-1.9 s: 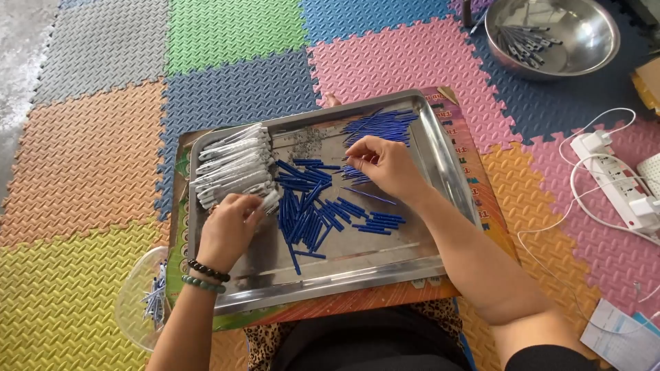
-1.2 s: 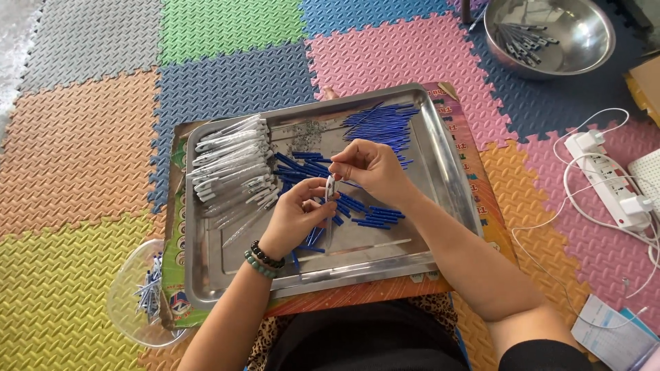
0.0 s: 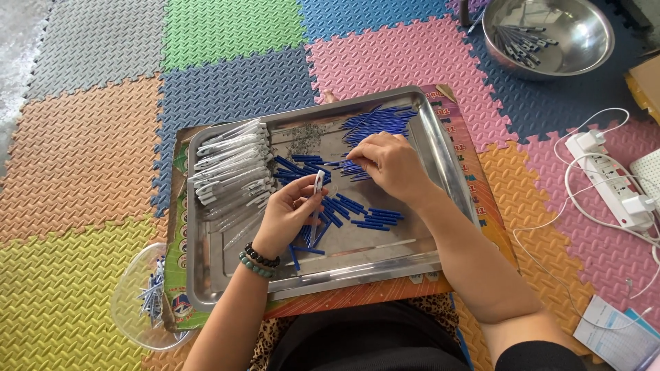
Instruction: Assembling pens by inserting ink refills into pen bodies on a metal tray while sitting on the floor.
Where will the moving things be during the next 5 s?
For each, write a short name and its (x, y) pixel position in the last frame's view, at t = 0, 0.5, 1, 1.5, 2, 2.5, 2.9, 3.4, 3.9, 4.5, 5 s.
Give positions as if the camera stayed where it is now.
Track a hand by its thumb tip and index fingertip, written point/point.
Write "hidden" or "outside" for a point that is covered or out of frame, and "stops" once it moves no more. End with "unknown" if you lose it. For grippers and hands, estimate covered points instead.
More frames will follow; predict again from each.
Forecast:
clear pen body with white clip: (316, 205) (321, 213) (267, 183) (288, 190) (300, 201) (312, 208) (319, 209) (320, 208) (318, 208) (322, 212) (317, 210)
pile of short blue pen tubes: (310, 196) (310, 196) (301, 196) (315, 180) (319, 176) stops
left hand: (318, 196)/(316, 176) (324, 206)/(325, 186) (258, 170)/(250, 153) (287, 178)/(283, 161) (300, 190)/(296, 170) (316, 198)/(311, 172) (322, 203)/(321, 178) (325, 206)/(326, 179) (323, 203)/(323, 176) (327, 209)/(329, 182) (323, 207)/(326, 185)
right hand: (353, 160)/(349, 159) (350, 160)/(343, 164) (301, 233)/(304, 231) (330, 206)/(324, 197) (352, 170)/(352, 165) (388, 146)/(387, 141) (339, 172)/(332, 169) (342, 162)/(337, 156) (349, 162)/(339, 162) (343, 164)/(342, 156) (343, 167)/(340, 158)

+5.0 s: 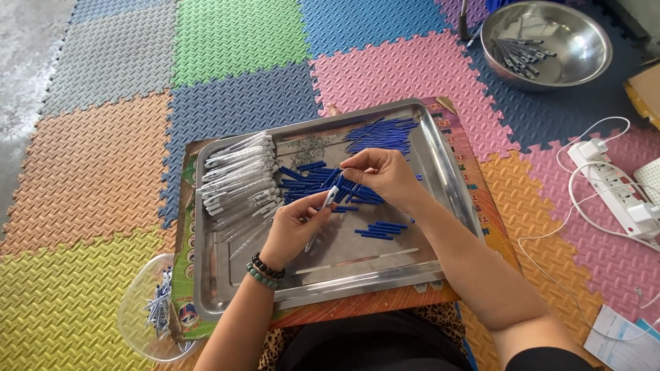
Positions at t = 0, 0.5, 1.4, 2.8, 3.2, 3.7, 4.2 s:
clear pen body with white clip: (321, 217) (320, 214) (327, 202) hidden hidden hidden hidden
clear pen body with white clip: hidden hidden hidden (263, 223) (331, 201) (329, 206) (319, 206)
small metal spring: hidden hidden hidden (344, 160) (334, 166) (332, 173) hidden
left hand: (327, 215)/(330, 192) (324, 211)/(327, 190) (322, 211)/(327, 199) (262, 236)/(262, 222) (330, 210)/(332, 197) (328, 213)/(329, 199) (319, 205)/(319, 188)
right hand: (346, 175)/(343, 166) (339, 185)/(334, 177) (347, 167)/(348, 171) (347, 164)/(345, 158) (336, 162)/(337, 154) (337, 173)/(333, 172) (385, 165)/(384, 164)

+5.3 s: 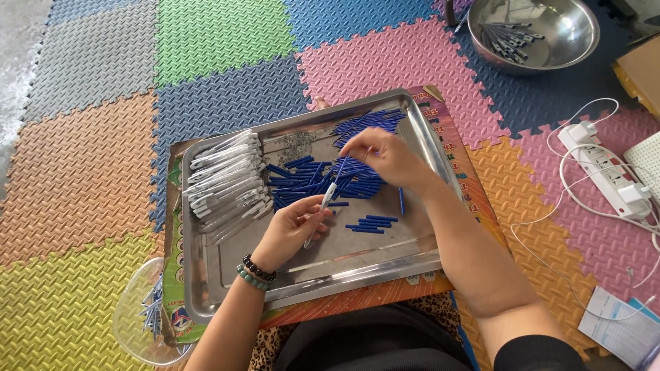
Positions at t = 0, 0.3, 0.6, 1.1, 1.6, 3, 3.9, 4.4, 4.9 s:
clear pen body with white clip: (320, 213) (306, 199) (294, 195) (289, 199) (309, 212) stops
pile of short blue pen tubes: (322, 181) (322, 181) (322, 181) (303, 178) (297, 176) stops
left hand: (321, 215)/(326, 196) (305, 203)/(306, 181) (291, 197)/(290, 177) (287, 198)/(287, 180) (310, 212)/(312, 194) stops
right hand: (352, 152)/(343, 153) (384, 192)/(383, 173) (365, 234)/(366, 200) (326, 184)/(323, 176) (326, 156)/(325, 158) (328, 172)/(329, 155) (330, 163)/(330, 156) stops

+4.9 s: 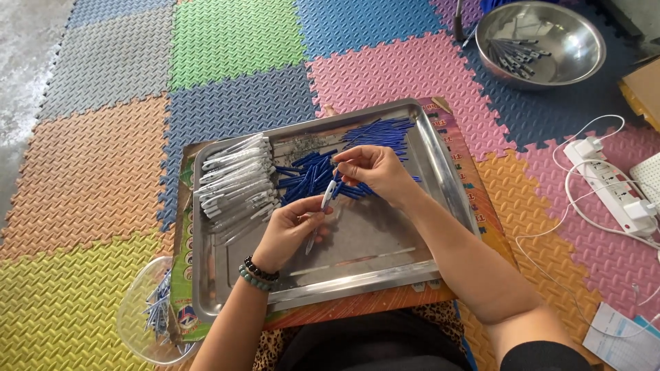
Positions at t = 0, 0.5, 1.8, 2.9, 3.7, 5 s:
clear pen body with white clip: (320, 215) (320, 212) (319, 213) (321, 208) (319, 211) (126, 254)
left hand: (322, 216)/(324, 199) (320, 213)/(323, 197) (319, 212)/(323, 196) (321, 207)/(324, 191) (320, 207)/(323, 192) (120, 255)/(120, 245)
right hand: (338, 167)/(337, 160) (340, 166)/(336, 164) (340, 169)/(335, 168) (341, 168)/(338, 169) (333, 174)/(334, 177) (343, 130)/(345, 130)

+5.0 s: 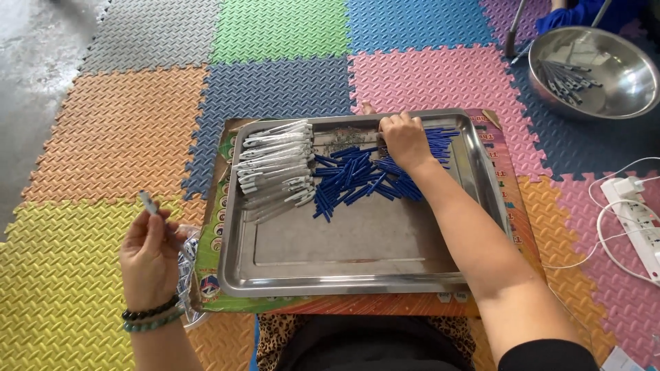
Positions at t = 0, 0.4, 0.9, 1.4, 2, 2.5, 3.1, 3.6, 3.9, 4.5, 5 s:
clear pen body with white clip: (160, 218) (146, 239) hidden hidden hidden hidden hidden hidden hidden hidden hidden
clear pen body with white clip: hidden hidden hidden (308, 173) (361, 208) (359, 208) (354, 209) (357, 212) (358, 218) (356, 205) (356, 208)
thin blue ink refill: hidden hidden hidden hidden hidden hidden (402, 156) (389, 167) (389, 173) hidden hidden
small metal spring: hidden hidden (389, 125) (401, 128) (371, 173) hidden hidden hidden hidden hidden hidden
left hand: (154, 219)/(155, 209) (150, 245)/(147, 237) (280, 191)/(287, 181) (318, 169)/(318, 161) (366, 191)/(366, 178) (359, 184)/(361, 165) (356, 185)/(358, 166) (361, 191)/(366, 173) (366, 195)/(372, 178) (354, 183)/(358, 161) (359, 187)/(361, 165)
right hand: (385, 128)/(387, 128) (384, 131)/(388, 126) (392, 133)/(390, 125) (403, 137)/(408, 125) (373, 173)/(376, 166) (417, 154)/(419, 150) (413, 151)/(408, 152) (410, 153)/(407, 152) (403, 154)/(400, 153) (375, 179)/(373, 177) (387, 168)/(380, 166)

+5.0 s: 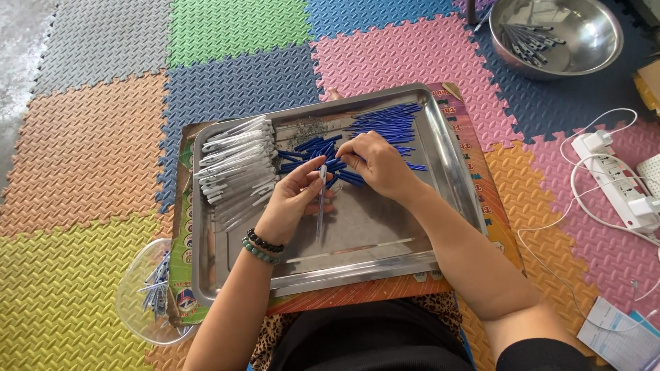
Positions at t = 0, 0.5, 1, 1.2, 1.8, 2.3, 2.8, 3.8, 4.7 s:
left hand: (320, 180)/(320, 157) (326, 187)/(332, 167) (328, 189)/(334, 172) (330, 190)/(334, 173) (330, 190)/(334, 174) (329, 189)/(333, 174) (327, 186)/(331, 175) (325, 185)/(331, 176) (141, 264)/(127, 250)
right hand: (344, 158)/(337, 156) (346, 150)/(342, 144) (344, 150)/(343, 146) (344, 154)/(343, 150) (344, 151)/(346, 152) (342, 156)/(342, 155) (335, 167)/(336, 171) (332, 169)/(332, 172) (339, 120)/(335, 119)

